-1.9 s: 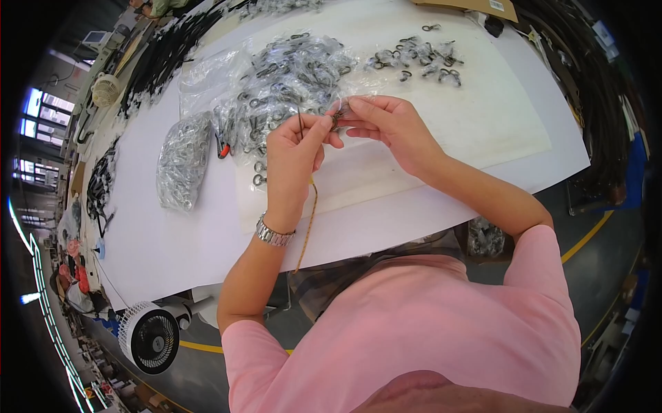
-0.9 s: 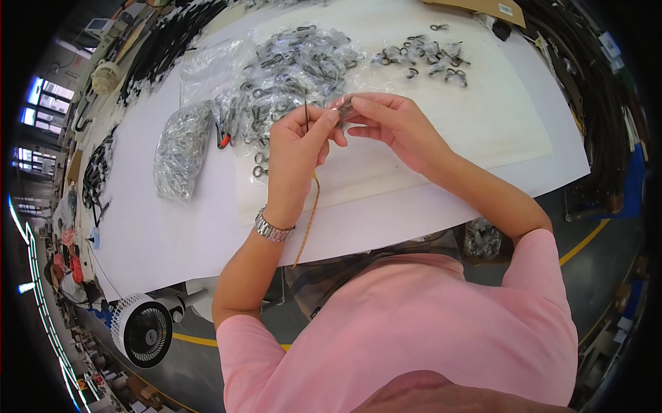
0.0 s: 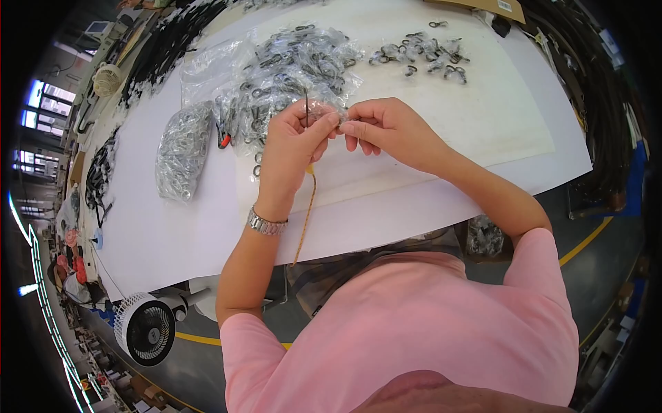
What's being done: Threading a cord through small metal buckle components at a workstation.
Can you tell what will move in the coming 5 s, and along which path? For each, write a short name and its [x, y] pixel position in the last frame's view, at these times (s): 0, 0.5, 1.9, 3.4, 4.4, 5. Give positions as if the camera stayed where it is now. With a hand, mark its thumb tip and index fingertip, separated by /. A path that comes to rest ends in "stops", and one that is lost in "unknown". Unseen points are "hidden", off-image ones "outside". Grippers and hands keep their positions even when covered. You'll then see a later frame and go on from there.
yellow-handled awl with orange cord: [309, 168] [304, 187] [328, 178] [297, 174] [293, 161] [303, 163]
metal clasp in clear plastic sleeve: [337, 122] [349, 131] [344, 116] hidden hidden hidden
left hand: [336, 115]/[336, 116] [344, 123]/[346, 121] [345, 123]/[358, 127] [303, 80]/[304, 79] [310, 95]/[314, 109] [319, 100]/[330, 115]
right hand: [348, 124]/[349, 140] [357, 122]/[351, 142] [360, 120]/[365, 120] [335, 87]/[346, 94] [328, 86]/[327, 86] [343, 76]/[342, 92]

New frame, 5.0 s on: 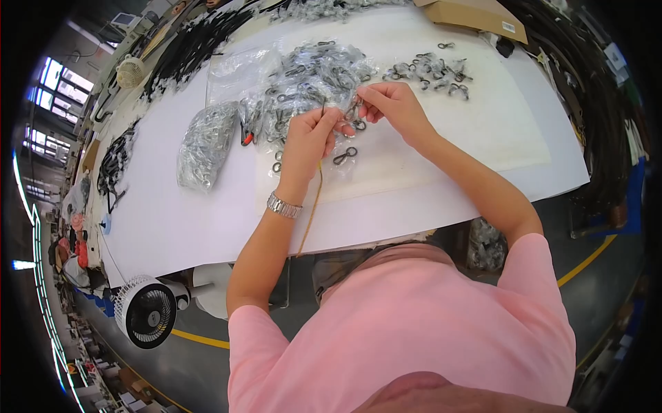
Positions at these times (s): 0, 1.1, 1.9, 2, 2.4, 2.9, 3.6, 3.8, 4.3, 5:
yellow-handled awl with orange cord: [320, 163] [334, 171] [331, 175] [327, 170] [327, 160] [325, 180] [320, 162] [321, 163] [322, 159] [318, 180]
metal clasp in clear plastic sleeve: [353, 107] [360, 110] [351, 113] [337, 106] [340, 106] [350, 107] [353, 125] [343, 121] [350, 129] [352, 121]
left hand: [337, 108]/[346, 122] [358, 117]/[364, 123] [354, 115]/[362, 121] [344, 107]/[354, 113] [337, 106]/[347, 105] [346, 112]/[343, 115] [343, 112]/[349, 114] [347, 115]/[347, 117] [345, 119]/[346, 121] [346, 123]/[358, 109]
right hand: [360, 89]/[358, 103] [372, 91]/[356, 101] [370, 99]/[357, 106] [375, 91]/[361, 101] [375, 89]/[362, 100] [368, 100]/[355, 106] [357, 113]/[349, 128] [350, 125]/[346, 137] [360, 126]/[352, 139] [362, 118]/[356, 123]

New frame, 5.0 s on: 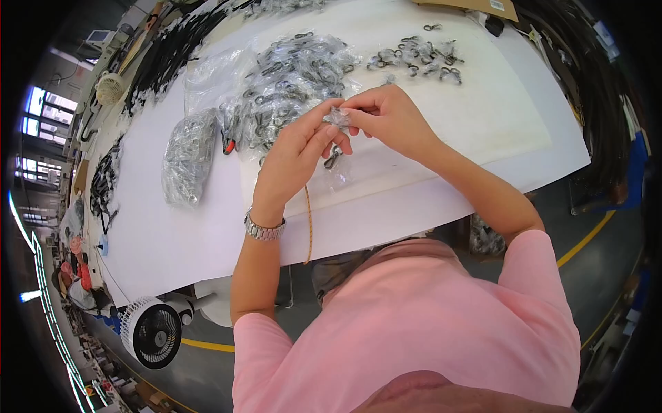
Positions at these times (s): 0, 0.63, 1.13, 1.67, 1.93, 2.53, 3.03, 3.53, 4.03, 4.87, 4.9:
yellow-handled awl with orange cord: [306, 186] [299, 192] [300, 187] [292, 196] [299, 216] [309, 171] [313, 181] [319, 175] [315, 187] [308, 198] [308, 198]
metal clasp in clear plastic sleeve: [332, 158] [332, 158] [337, 143] [337, 129] [342, 129] [342, 108] [338, 111] [336, 137] [343, 143] [348, 118] [349, 119]
left hand: [331, 122]/[343, 104] [312, 101]/[325, 97] [306, 97]/[318, 99] [348, 147]/[349, 113] [336, 123]/[335, 124] [329, 107]/[334, 109] [344, 121]/[346, 122] [344, 123]/[352, 124] [348, 131]/[355, 130] [334, 121]/[330, 119] [334, 122]/[330, 118]
right hand: [348, 114]/[342, 119] [398, 76]/[390, 58] [360, 140]/[347, 133] [359, 115]/[358, 125] [350, 117]/[352, 133] [354, 104]/[360, 106] [359, 105]/[362, 107] [357, 89]/[351, 89] [356, 99]/[341, 107] [363, 92]/[350, 105] [363, 92]/[350, 104]

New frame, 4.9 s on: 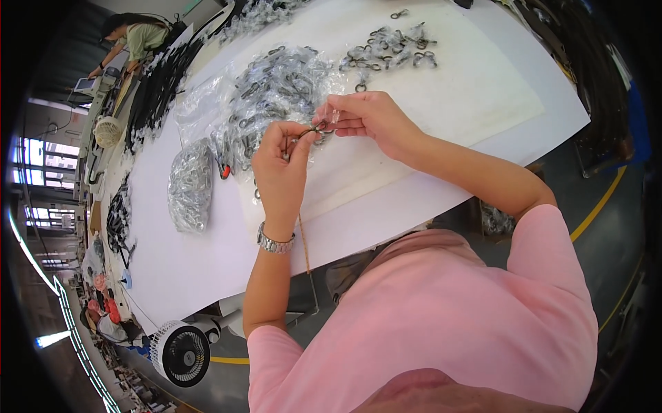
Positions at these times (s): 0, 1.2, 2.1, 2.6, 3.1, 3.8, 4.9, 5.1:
yellow-handled awl with orange cord: [300, 211] [293, 190] [298, 184] [297, 187] [288, 184] [305, 226] [290, 189] [291, 190]
metal clasp in clear plastic sleeve: [323, 128] [324, 120] [322, 141] [315, 147] [310, 137] [316, 126] hidden hidden
left hand: [310, 133]/[306, 131] [299, 127]/[301, 132] [310, 131]/[308, 136] [305, 139]/[314, 141] [301, 139]/[316, 126] [309, 130]/[315, 114] [265, 107]/[277, 104] [269, 106]/[281, 102]
right hand: [333, 98]/[324, 112] [325, 103]/[316, 118] [321, 139]/[323, 154] [321, 147]/[330, 163] [327, 134]/[334, 140] [327, 130]/[329, 141] [350, 104]/[350, 90] [328, 107]/[335, 96]

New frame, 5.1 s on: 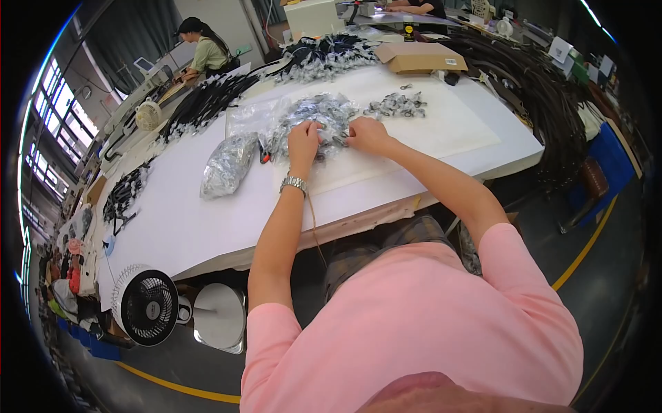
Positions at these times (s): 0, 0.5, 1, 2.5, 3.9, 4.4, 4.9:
yellow-handled awl with orange cord: [308, 193] [310, 173] [310, 173] [333, 173] [330, 166] [328, 180] [332, 179]
metal clasp in clear plastic sleeve: [345, 138] [344, 121] [334, 135] [346, 136] [344, 136] [347, 137] [350, 135]
left hand: [314, 123]/[320, 125] [324, 117]/[322, 114] [330, 133]/[331, 137] [343, 138]/[347, 143] [339, 131]/[338, 132] [345, 141]/[343, 146] [345, 135]/[344, 145]
right hand: [349, 140]/[355, 135] [350, 125]/[353, 124] [341, 135]/[342, 135] [354, 122]/[347, 130] [360, 123]/[348, 132] [363, 124]/[349, 130] [356, 128]/[345, 131]

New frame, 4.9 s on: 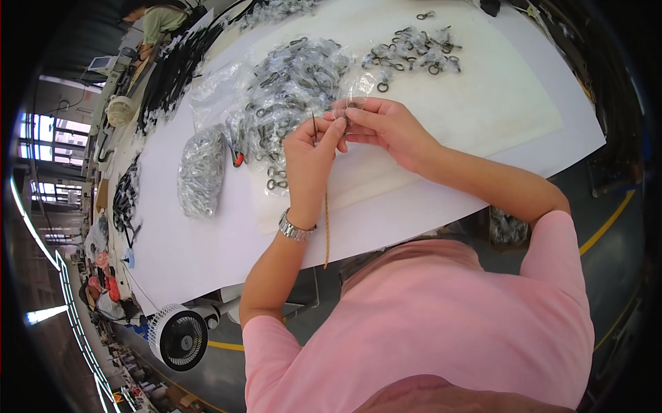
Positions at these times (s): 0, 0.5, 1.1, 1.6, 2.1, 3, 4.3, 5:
yellow-handled awl with orange cord: [326, 190] [318, 175] [317, 174] [309, 179] [320, 210] [314, 189] [309, 196] [320, 183]
metal clasp in clear plastic sleeve: [346, 116] [347, 132] [343, 131] [335, 130] [342, 126] hidden hidden hidden
metal clasp in clear plastic sleeve: hidden hidden hidden hidden hidden [338, 90] [343, 118] [351, 124]
left hand: [338, 118]/[339, 130] [335, 123]/[338, 126] [333, 128]/[336, 120] [330, 132]/[341, 114] [335, 127]/[342, 111] [324, 115]/[333, 115] [328, 115]/[329, 115] [339, 122]/[347, 129]
right hand: [353, 106]/[338, 106] [346, 118]/[334, 117] [350, 126]/[347, 141] [350, 128]/[355, 141] [350, 126]/[354, 140] [347, 84]/[354, 86] [354, 110]/[357, 119] [353, 108]/[359, 121]

